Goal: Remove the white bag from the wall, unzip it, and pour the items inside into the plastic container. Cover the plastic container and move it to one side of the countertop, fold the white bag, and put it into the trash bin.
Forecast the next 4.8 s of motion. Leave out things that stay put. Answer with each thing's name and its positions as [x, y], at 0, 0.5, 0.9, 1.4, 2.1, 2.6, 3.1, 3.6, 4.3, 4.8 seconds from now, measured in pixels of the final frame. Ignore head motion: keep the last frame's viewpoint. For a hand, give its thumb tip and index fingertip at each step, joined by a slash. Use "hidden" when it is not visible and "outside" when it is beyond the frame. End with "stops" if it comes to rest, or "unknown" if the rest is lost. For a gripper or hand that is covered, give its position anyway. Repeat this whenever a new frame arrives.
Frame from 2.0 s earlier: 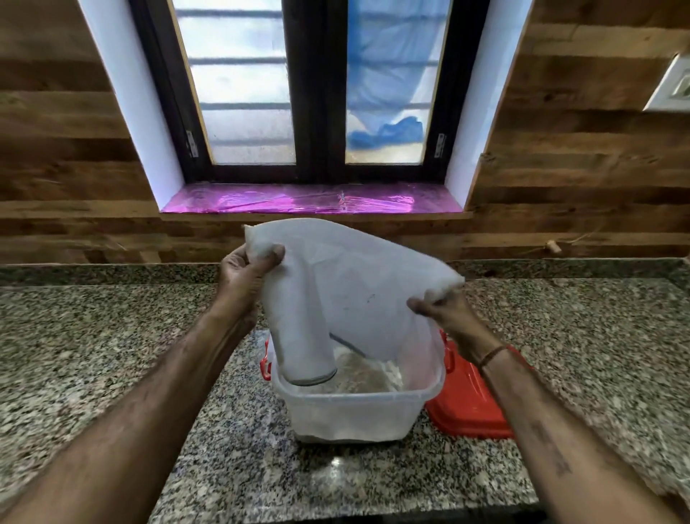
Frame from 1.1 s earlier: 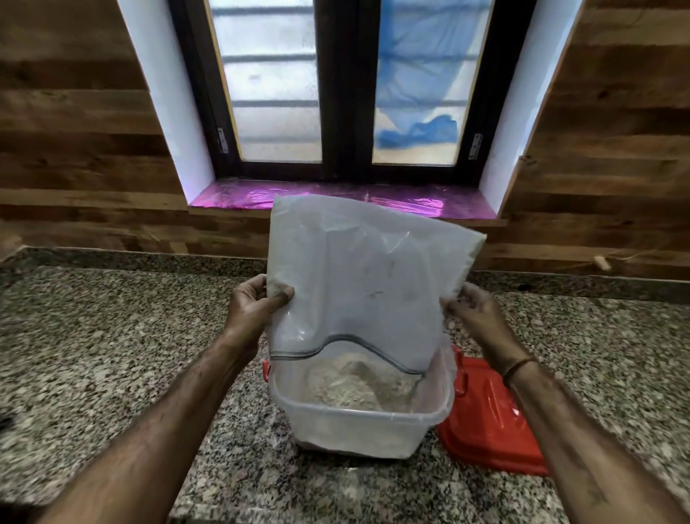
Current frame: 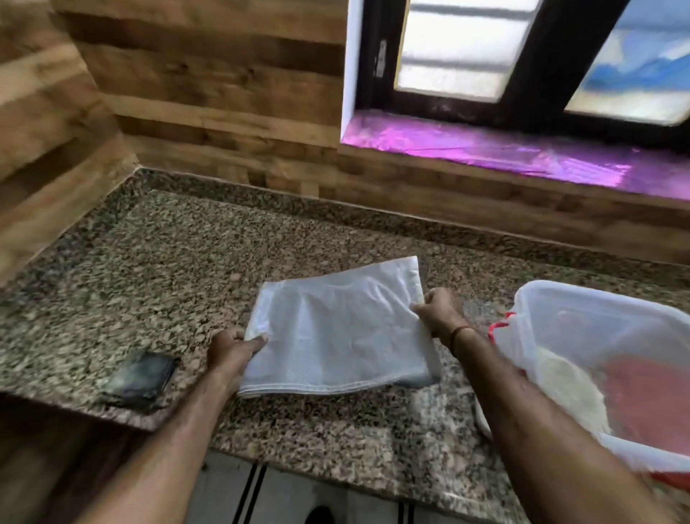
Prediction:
white zip bag: [340, 330] [343, 368] [344, 365] [297, 344] stops
red plastic lid: [652, 411] [652, 411] [652, 411] [652, 411] [684, 427] [658, 426] outside [651, 332] [608, 357] [612, 361]
left hand: [269, 341]/[255, 345] [277, 370]/[259, 365] [308, 324]/[282, 311] [630, 297]/[583, 251] outside outside outside [655, 312]/[604, 300] [575, 332]/[521, 323] [573, 334]/[515, 321]
right hand: [408, 307]/[420, 317] [411, 369]/[430, 357] [400, 327]/[421, 304] outside outside outside outside outside outside outside

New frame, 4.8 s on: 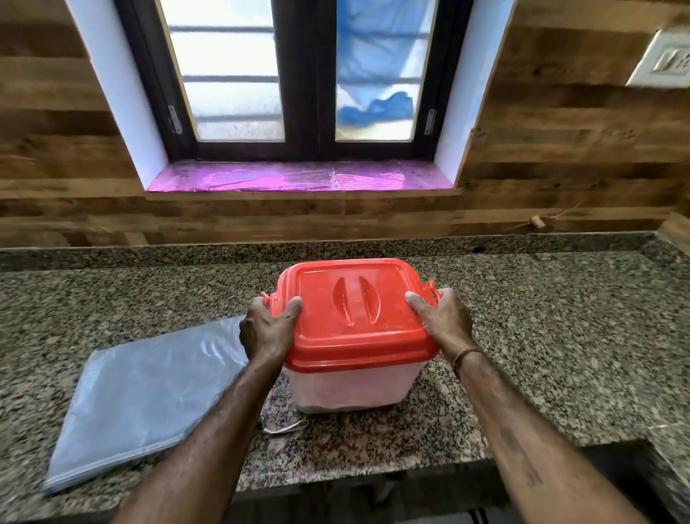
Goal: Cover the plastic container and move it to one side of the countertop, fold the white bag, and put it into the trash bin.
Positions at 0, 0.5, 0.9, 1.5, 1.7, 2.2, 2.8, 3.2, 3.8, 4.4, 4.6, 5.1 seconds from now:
white zip bag: [151, 391] [151, 391] [151, 391] [151, 391] [151, 391] [151, 391] [199, 398] [205, 399] [203, 397] [215, 393] [214, 402] [207, 326]
translucent plastic container: [351, 378] [353, 375] [346, 323] [341, 272] [340, 274] [341, 267] stops
red plastic lid: [354, 310] [353, 311] [345, 265] [339, 225] [339, 224] stops
left hand: [297, 294]/[270, 299] [298, 298]/[277, 299] [301, 246]/[290, 268] [301, 213]/[293, 225] [300, 214]/[291, 226] [290, 218]/[259, 226] [137, 346]/[96, 354] [125, 379]/[84, 354] [117, 353]/[107, 354] [127, 354]/[119, 369] [126, 373]/[116, 379] [105, 300]/[101, 320]
right hand: [409, 290]/[431, 296] [415, 294]/[422, 293] [397, 255]/[403, 268] [377, 215]/[383, 227] [375, 211]/[380, 225] [364, 207]/[388, 195] [218, 359]/[251, 336] [228, 369]/[242, 352] [239, 360]/[265, 352] [227, 367]/[226, 372] [229, 377]/[235, 376] [233, 293]/[230, 308]

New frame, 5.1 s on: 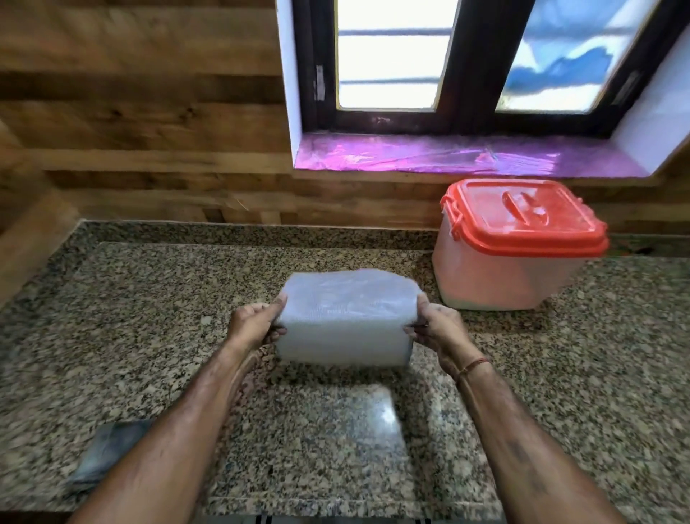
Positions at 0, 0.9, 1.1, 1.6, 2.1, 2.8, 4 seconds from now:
white zip bag: [347, 317] [359, 403] [357, 401] [358, 397] [352, 403] [314, 390] outside
left hand: [287, 295]/[281, 316] [345, 435]/[308, 381] [351, 431]/[311, 395] [338, 366]/[331, 378] [319, 379]/[309, 395] [271, 408]/[258, 396] outside
right hand: [416, 296]/[412, 313] [411, 387]/[426, 393] [401, 388]/[409, 389] [387, 380]/[380, 374] [389, 380]/[401, 399] [355, 371]/[362, 384] outside

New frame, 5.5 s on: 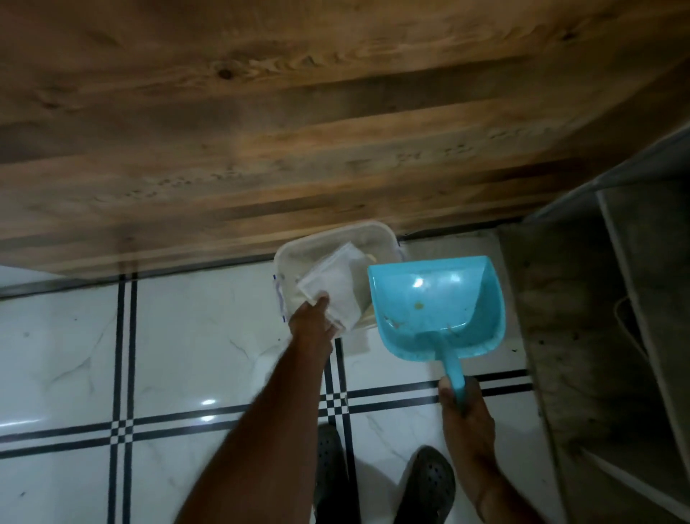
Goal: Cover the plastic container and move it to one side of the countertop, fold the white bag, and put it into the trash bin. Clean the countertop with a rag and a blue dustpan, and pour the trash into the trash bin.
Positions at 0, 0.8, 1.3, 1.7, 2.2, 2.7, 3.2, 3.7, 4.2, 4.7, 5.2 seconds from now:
blue dustpan: [437, 310] [603, 349] hidden hidden hidden hidden hidden outside outside outside outside

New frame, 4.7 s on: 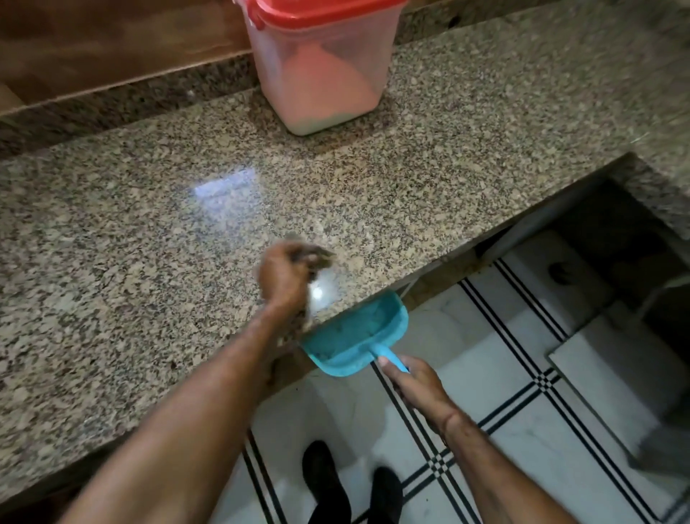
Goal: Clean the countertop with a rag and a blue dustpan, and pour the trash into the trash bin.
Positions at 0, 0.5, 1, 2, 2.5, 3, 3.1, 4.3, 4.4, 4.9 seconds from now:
blue dustpan: [357, 335] [386, 329] [395, 320] [367, 350] [376, 357] [378, 353] [383, 348] [417, 304] [421, 298] [424, 293]
dark grey rag: [313, 258] [364, 230] [383, 203] [217, 322] [335, 278] [348, 283] [348, 274] [330, 198] [329, 194] [349, 167]
left hand: [313, 256]/[318, 252] [371, 230]/[377, 224] [397, 207]/[405, 202] [223, 325]/[217, 318] [342, 270]/[338, 271] [358, 280]/[354, 281] [353, 274]/[350, 273] [340, 191]/[337, 188] [340, 189]/[338, 185] [358, 161]/[364, 157]
right hand: [382, 356]/[396, 377] [411, 351]/[420, 371] [419, 331]/[422, 348] [406, 367]/[423, 379] [403, 385]/[416, 399] [404, 380]/[419, 395] [409, 376]/[424, 391] [451, 320]/[456, 338] [454, 315]/[457, 332] [451, 306]/[459, 323]

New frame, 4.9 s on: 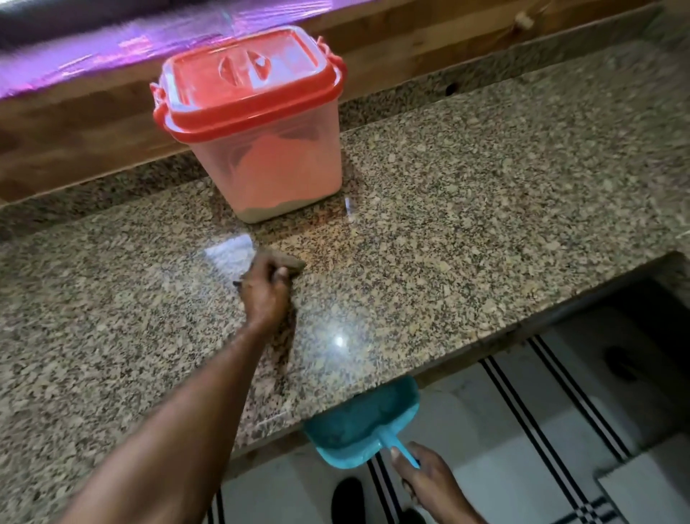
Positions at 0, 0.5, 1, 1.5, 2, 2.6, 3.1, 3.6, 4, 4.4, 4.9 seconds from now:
blue dustpan: [362, 421] [366, 413] [363, 407] [373, 408] [384, 417] [391, 424] [376, 447] [375, 479] [367, 498] [355, 490] [353, 493]
dark grey rag: [280, 266] [311, 250] [338, 236] [326, 231] [328, 226] [456, 312] [413, 343] [275, 334] [343, 376] [236, 392] [306, 350]
left hand: [282, 265]/[288, 260] [323, 252]/[320, 243] [346, 233]/[352, 244] [326, 231]/[335, 241] [326, 236]/[331, 238] [467, 317]/[457, 333] [418, 345]/[426, 345] [271, 329]/[282, 330] [334, 370]/[339, 387] [233, 382]/[227, 395] [304, 329]/[305, 340]
right hand: [390, 447]/[399, 473] [381, 434]/[383, 452] [377, 421]/[384, 446] [392, 427]/[390, 441] [411, 459]/[411, 473] [423, 485]/[427, 508] [419, 519]/outside outside outside outside outside

